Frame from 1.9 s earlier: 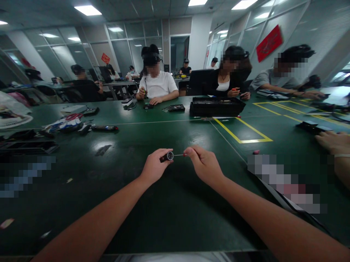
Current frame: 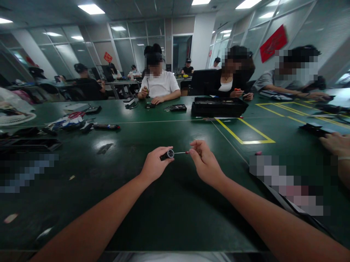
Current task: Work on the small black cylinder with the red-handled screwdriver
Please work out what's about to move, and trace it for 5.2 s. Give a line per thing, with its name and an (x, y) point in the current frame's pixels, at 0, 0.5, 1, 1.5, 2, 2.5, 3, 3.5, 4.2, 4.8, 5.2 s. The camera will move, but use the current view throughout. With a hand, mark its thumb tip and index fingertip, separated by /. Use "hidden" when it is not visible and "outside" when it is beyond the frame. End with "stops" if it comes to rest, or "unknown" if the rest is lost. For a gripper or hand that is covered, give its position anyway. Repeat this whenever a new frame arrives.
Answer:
red-handled screwdriver: (188, 152) (186, 150) (193, 149) (189, 150) (189, 152) (191, 149) (192, 148) (189, 150) (191, 149) (194, 147) (195, 145)
small round cylinder insert: (171, 154) (170, 153) (173, 156) (172, 155) (172, 156) (174, 156) (172, 154) (172, 155) (173, 156) (178, 156) (195, 162)
right hand: (190, 149)/(189, 146) (190, 149)/(190, 148) (198, 141)/(195, 145) (191, 144)/(191, 151) (191, 148)/(188, 150) (196, 142)/(193, 145) (195, 141)/(193, 144) (191, 145)/(189, 146) (194, 145)/(191, 146) (199, 144)/(196, 145) (201, 143)/(198, 143)

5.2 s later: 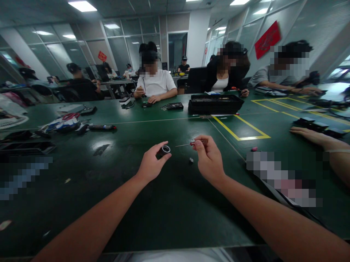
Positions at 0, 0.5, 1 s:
small black cylinder with silver rim: (164, 151) (182, 161) (184, 157)
left hand: (169, 154)/(168, 142) (190, 166)/(187, 161) (189, 161)/(188, 160)

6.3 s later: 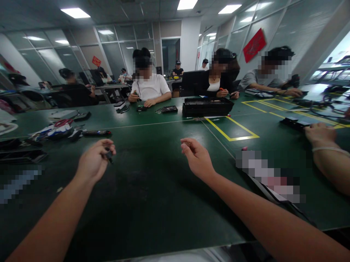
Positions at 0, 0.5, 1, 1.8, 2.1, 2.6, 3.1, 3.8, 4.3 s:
small black cylinder with silver rim: (108, 154) (161, 155) (157, 155) stops
red-handled screwdriver: (182, 148) (178, 147) (175, 151) (174, 153) (174, 156) (175, 153) (179, 150) (179, 150) (174, 151)
left hand: (108, 153)/(110, 144) (163, 160)/(167, 152) (159, 159)/(162, 150) stops
right hand: (182, 145)/(180, 142) (178, 143)/(176, 142) (179, 152)/(176, 147) (176, 152)/(178, 156) (173, 154)/(185, 165) (178, 154)/(174, 151) (182, 146)/(181, 148) (182, 146)/(180, 146) (180, 152)/(175, 140)

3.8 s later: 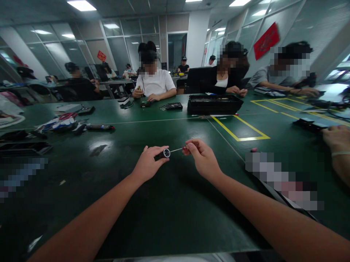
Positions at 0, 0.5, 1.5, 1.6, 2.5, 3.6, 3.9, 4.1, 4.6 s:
right hand: (188, 143)/(185, 144) (186, 150)/(181, 137) (186, 148)/(181, 146) (184, 147)/(185, 155) (187, 148)/(184, 144) (188, 145)/(185, 145) (183, 148)/(184, 153) (184, 146)/(189, 160) (183, 151)/(181, 154)

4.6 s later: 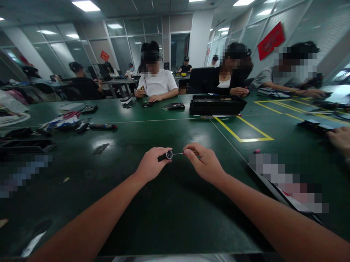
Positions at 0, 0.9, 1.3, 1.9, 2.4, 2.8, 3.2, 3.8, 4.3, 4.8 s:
red-handled screwdriver: (185, 154) (185, 153) (185, 153) (191, 147) (187, 148) (187, 148) (187, 149) (185, 151) stops
right hand: (185, 151)/(183, 154) (186, 152)/(182, 147) (189, 149)/(186, 147) (195, 139)/(193, 143) (192, 145)/(189, 145) (192, 146)/(188, 146) (192, 146)/(188, 146) (190, 144)/(185, 149) (189, 149)/(186, 145) (187, 149)/(184, 149)

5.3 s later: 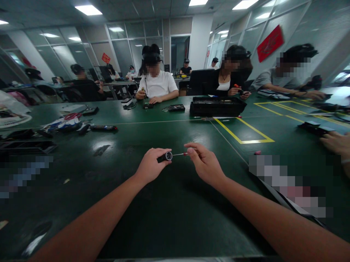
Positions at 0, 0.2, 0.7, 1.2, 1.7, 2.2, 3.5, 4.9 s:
small black cylinder with silver rim: (166, 156) (166, 156) (166, 157) (166, 155) (165, 154) (166, 155) (164, 154) (163, 163)
red-handled screwdriver: (185, 154) (186, 154) (185, 152) (190, 148) (189, 149) (185, 150) (190, 148) (192, 148)
left hand: (169, 161)/(172, 150) (169, 160)/(172, 150) (170, 161)/(172, 151) (169, 158)/(172, 147) (168, 158)/(171, 147) (169, 159)/(171, 148) (166, 158)/(169, 147) (170, 167)/(169, 165)
right hand: (188, 150)/(183, 147) (188, 151)/(183, 146) (187, 151)/(185, 149) (196, 142)/(192, 146) (194, 144)/(191, 145) (190, 147)/(189, 150) (194, 141)/(192, 145) (195, 142)/(192, 146)

